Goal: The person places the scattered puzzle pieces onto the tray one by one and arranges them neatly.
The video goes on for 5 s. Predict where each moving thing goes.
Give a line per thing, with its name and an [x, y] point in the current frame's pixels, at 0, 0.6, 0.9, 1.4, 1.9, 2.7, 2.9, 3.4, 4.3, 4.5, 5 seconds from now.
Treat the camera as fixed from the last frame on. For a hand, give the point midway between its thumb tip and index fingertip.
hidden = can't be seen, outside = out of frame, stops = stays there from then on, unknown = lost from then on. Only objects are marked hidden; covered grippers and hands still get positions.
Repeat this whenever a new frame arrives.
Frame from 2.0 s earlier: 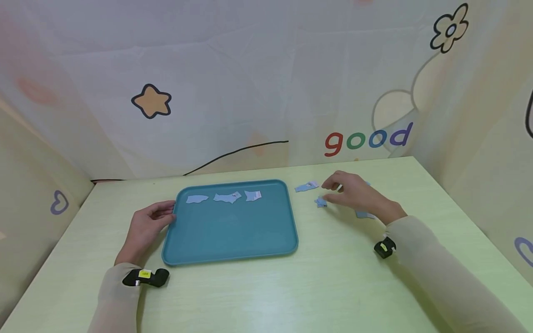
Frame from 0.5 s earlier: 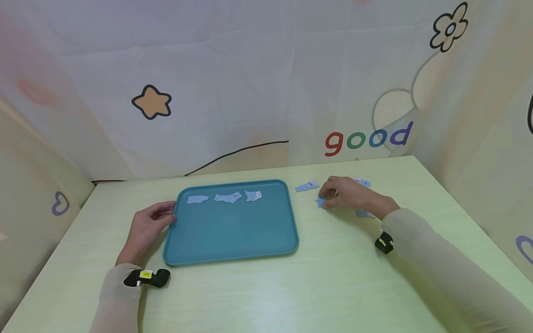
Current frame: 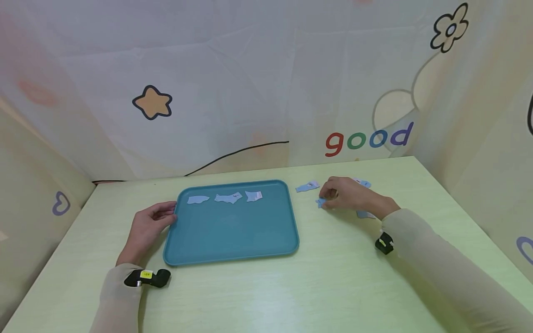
small jagged light blue puzzle piece: [321, 203] [322, 203] [323, 203] [322, 203] [322, 203] [316, 201] [313, 200] [304, 194] [286, 192] [283, 191] [276, 192]
right hand: [321, 201] [321, 201] [321, 201] [321, 201] [320, 201] [318, 199] [315, 197] [306, 192] [288, 191] [285, 191] [279, 191]

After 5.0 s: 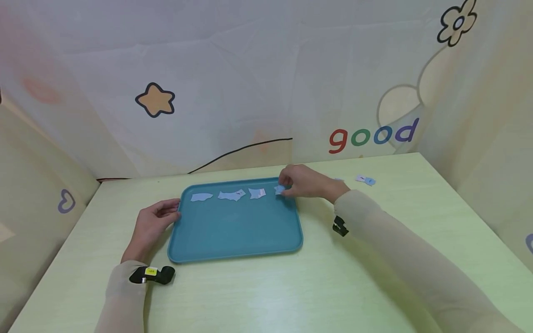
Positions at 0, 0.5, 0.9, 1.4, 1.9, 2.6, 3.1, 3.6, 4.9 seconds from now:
right hand: [282, 189] [279, 189] [277, 189] [279, 188] [279, 188] [297, 182] [312, 179] [327, 178] [360, 197]

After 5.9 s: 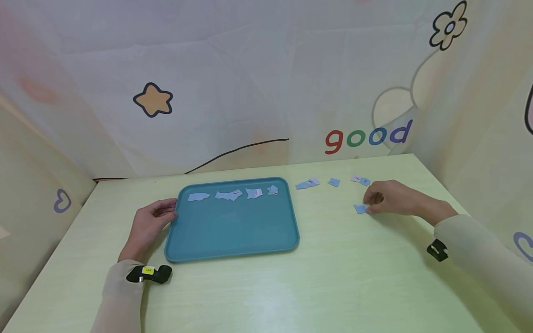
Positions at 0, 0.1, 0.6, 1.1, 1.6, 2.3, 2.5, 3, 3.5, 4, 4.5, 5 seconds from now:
blue puzzle piece with pale pink end: [362, 209] [361, 208] [361, 206] [361, 206] [360, 205] [358, 204] [356, 203] [347, 200] [327, 195] [308, 190] [293, 186] [277, 184]
right hand: [362, 206] [362, 206] [361, 205] [362, 205] [362, 205] [362, 205] [359, 204] [351, 201] [333, 196] [316, 192] [301, 188] [285, 187]

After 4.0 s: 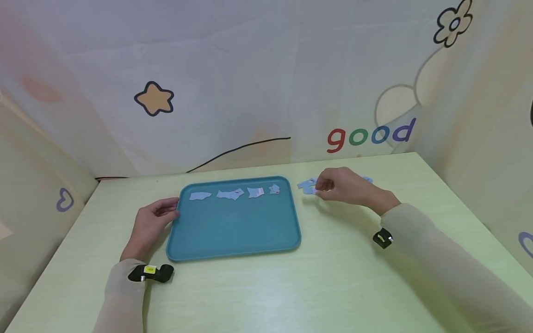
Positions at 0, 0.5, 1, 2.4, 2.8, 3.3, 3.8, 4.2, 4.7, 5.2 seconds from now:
blue puzzle piece with pale pink end: [310, 190] [295, 185] [278, 183] [228, 193] [220, 193] [208, 199] [200, 205] [200, 207] stops
right hand: [317, 191] [303, 187] [287, 186] [242, 192] [232, 193] [222, 198] [214, 203] [214, 204] [213, 205] [215, 201]

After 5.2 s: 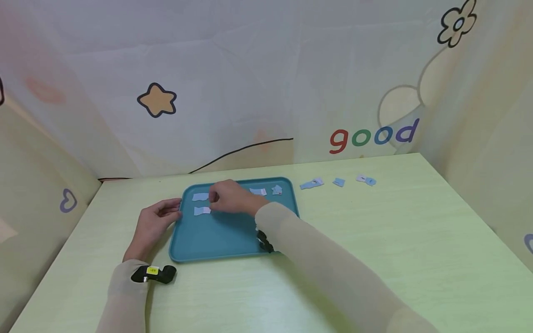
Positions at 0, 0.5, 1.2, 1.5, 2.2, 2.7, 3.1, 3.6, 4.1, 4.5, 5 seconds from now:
right hand: [218, 202] [232, 195] [259, 188] [274, 186] [302, 179] [311, 177] [316, 176] [331, 170] [346, 169] [355, 169] [359, 173]

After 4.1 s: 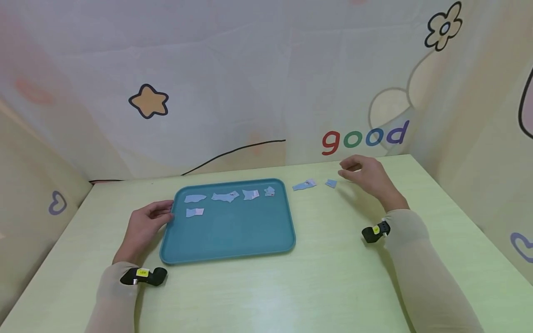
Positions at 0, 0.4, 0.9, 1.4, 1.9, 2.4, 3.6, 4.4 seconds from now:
blue and white puzzle piece with dark marks: [357, 181] [357, 181] [357, 181] [357, 181] [356, 181] [355, 180] [352, 168] [332, 163]
right hand: [338, 170] [347, 170] [351, 174] [356, 177] [356, 180] [357, 182] [352, 171] [335, 167]

